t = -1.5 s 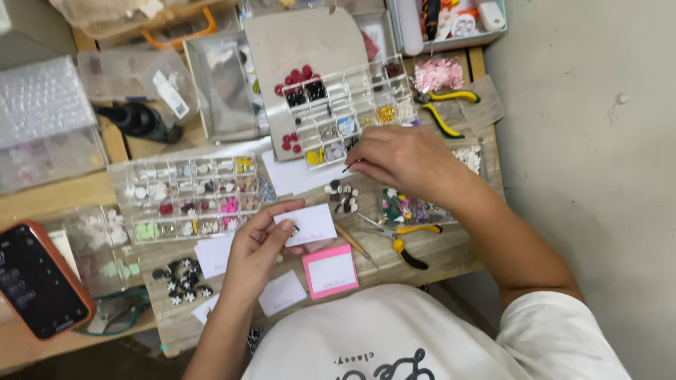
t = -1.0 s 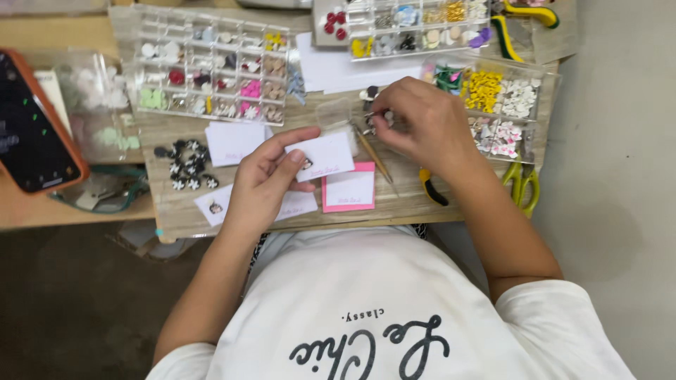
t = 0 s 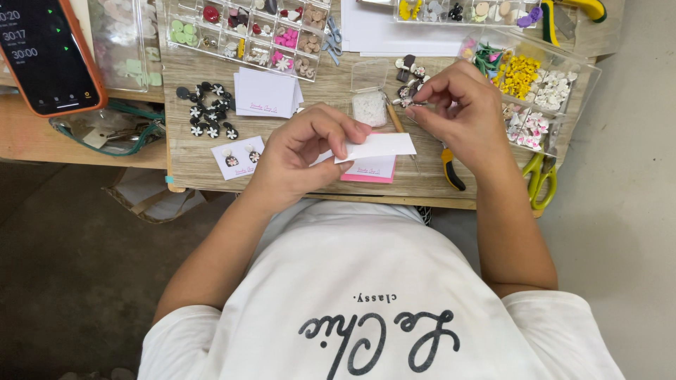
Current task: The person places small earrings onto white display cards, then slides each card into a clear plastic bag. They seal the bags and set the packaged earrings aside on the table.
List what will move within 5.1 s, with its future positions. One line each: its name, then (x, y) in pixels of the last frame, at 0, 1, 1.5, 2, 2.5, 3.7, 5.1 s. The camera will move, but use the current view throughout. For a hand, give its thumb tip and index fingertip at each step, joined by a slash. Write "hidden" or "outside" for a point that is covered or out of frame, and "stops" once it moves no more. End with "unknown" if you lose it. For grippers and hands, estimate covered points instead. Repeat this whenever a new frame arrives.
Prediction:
white earring display card: (376, 146) (365, 115) (370, 124) (374, 129) (366, 126) (361, 158) (353, 147)
black floral drop earring: (416, 103) (411, 116) (388, 127) (384, 127) (375, 126) (370, 158) (363, 146)
left hand: (346, 160)/(340, 154) (338, 115)/(335, 101) (347, 122)/(345, 108) (354, 125)/(351, 115) (342, 122)/(339, 109) (367, 141)/(365, 128) (362, 138)/(356, 115)
right hand: (407, 105)/(419, 102) (410, 121)/(411, 108) (395, 119)/(399, 113) (394, 117)/(408, 103) (379, 142)/(389, 109) (371, 151)/(382, 125) (373, 135)/(374, 126)

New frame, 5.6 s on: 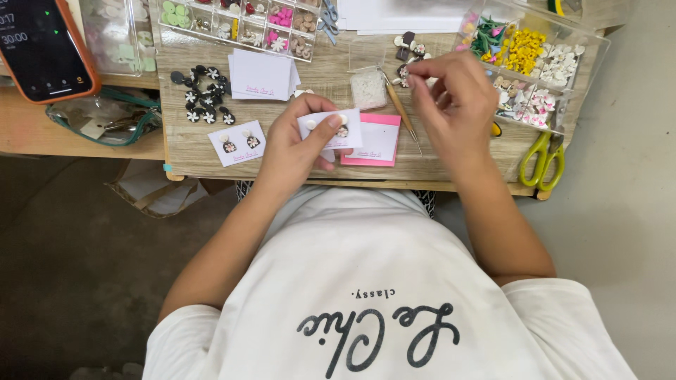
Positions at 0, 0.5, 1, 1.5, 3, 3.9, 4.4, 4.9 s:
white earring display card: (332, 130) (316, 126) (320, 124) (313, 127) (343, 132) (342, 137) (344, 135) (348, 139)
black floral drop earring: (342, 129) (329, 126) (333, 124) (326, 126) (361, 135) (358, 141) (358, 139) (362, 144)
left hand: (337, 117)/(333, 115) (326, 120)/(323, 111) (329, 120)/(327, 110) (324, 123)/(320, 114) (362, 135)/(356, 125) (358, 139)/(353, 127) stops
right hand: (414, 73)/(412, 73) (380, 95)/(382, 92) (363, 94)/(368, 94) (365, 91)/(369, 90) (379, 116)/(375, 115) (374, 128)/(369, 127) stops

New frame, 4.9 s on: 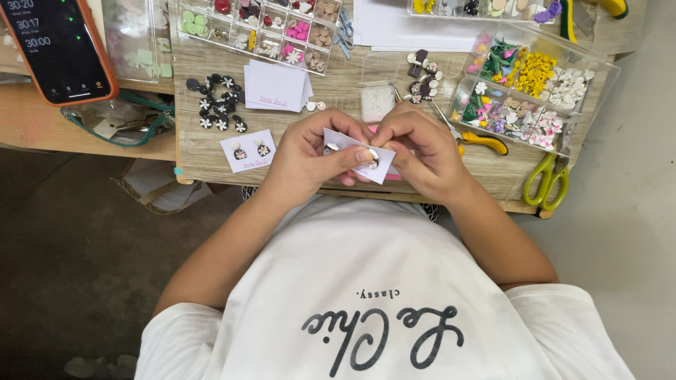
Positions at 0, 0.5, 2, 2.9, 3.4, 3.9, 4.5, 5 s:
white earring display card: (359, 155) (357, 151) (379, 122) (331, 99) (334, 102) (338, 106) (343, 112) (347, 115)
black floral drop earring: (373, 160) (371, 156) (391, 133) (342, 107) (344, 108) (348, 113) (353, 118) (356, 122)
left hand: (369, 153)/(362, 142) (366, 148)/(360, 136) (371, 110)/(376, 88) (316, 85)/(311, 73) (317, 86)/(314, 76) (324, 93)/(321, 83) (328, 97)/(326, 89) (332, 98)/(329, 90)
right hand: (384, 146)/(378, 142) (383, 139)/(379, 132) (399, 134)/(408, 120) (386, 106)/(388, 101) (381, 102)/(387, 107) (381, 109)/(387, 113) (378, 112)/(386, 113) (384, 112)/(389, 112)

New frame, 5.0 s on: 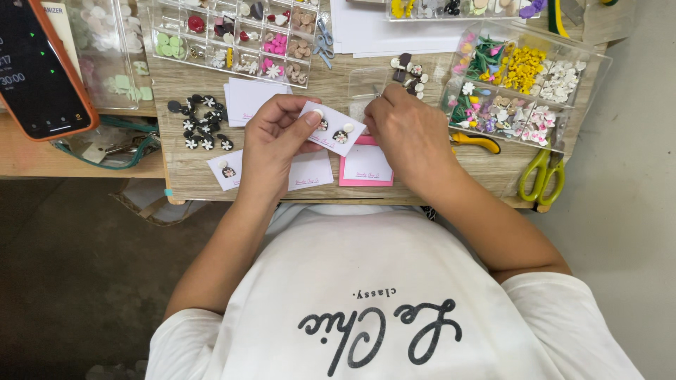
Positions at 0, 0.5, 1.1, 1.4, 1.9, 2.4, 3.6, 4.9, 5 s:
white earring display card: (332, 129) (329, 131) (335, 134) (346, 142) (370, 172) (371, 171) (376, 185) stops
black floral drop earring: (341, 135) (339, 138) (344, 142) (355, 150) (378, 180) (381, 181) (387, 193) (381, 194) (381, 195)
left hand: (315, 114)/(312, 104) (313, 117)/(310, 109) (321, 118)/(317, 108) (333, 129)/(331, 121) (364, 167)/(363, 152) (366, 166)/(367, 153) (366, 180)/(367, 166) stops
right hand: (371, 120)/(376, 119) (367, 119)/(376, 118) (365, 119)/(371, 114) (379, 104)/(378, 103) (385, 122)/(385, 118) (379, 124)/(386, 124) (382, 164)/(381, 161) stops

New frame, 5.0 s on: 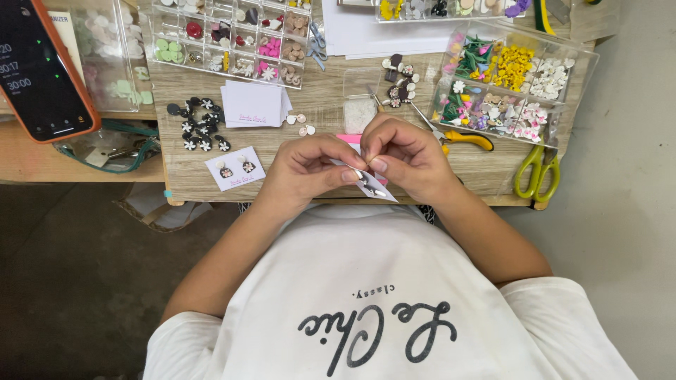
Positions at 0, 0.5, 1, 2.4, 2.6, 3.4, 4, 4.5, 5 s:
white earring display card: (364, 180) (366, 184) (368, 188) (354, 127) (354, 126) (339, 120) (326, 111) (328, 117) (374, 90)
black floral drop earring: (373, 190) (375, 193) (376, 199) (371, 130) (372, 127) (355, 121) (334, 113) (338, 117) (384, 89)
left hand: (359, 175)/(359, 162) (358, 174)/(355, 158) (361, 178)/(355, 162) (331, 116)/(329, 114) (329, 116)/(330, 115) (340, 112)/(346, 106) (299, 104)/(304, 90) (310, 112)/(312, 93) (358, 88)/(356, 69)
right hand: (372, 160)/(373, 157) (367, 169)/(368, 163) (366, 173)/(367, 168) (385, 113)/(376, 101) (386, 110)/(376, 98) (363, 116)/(359, 100) (346, 110)/(346, 87) (345, 112)/(344, 93) (394, 87)/(394, 69)

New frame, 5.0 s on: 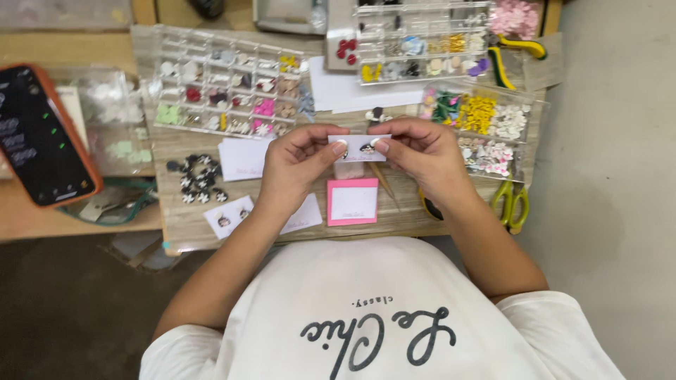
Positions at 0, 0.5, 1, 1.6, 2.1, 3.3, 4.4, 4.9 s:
white earring display card: (358, 148) (387, 105) (366, 134) (287, 163) (233, 128) (341, 67) (280, 184) (235, 122)
black floral drop earring: (368, 147) (399, 108) (376, 133) (296, 162) (243, 128) (354, 67) (295, 177) (247, 120)
left hand: (345, 148)/(342, 130) (373, 108)/(371, 86) (347, 127)/(345, 113) (259, 159)/(259, 147) (199, 118)/(196, 102) (308, 54)/(310, 35) (299, 183)/(294, 159) (235, 108)/(243, 94)
right hand: (375, 145)/(374, 129) (410, 107)/(419, 80) (392, 124)/(394, 110) (312, 153)/(313, 138) (261, 119)/(254, 104) (376, 56)/(374, 40) (303, 174)/(302, 164) (293, 45)/(278, 11)

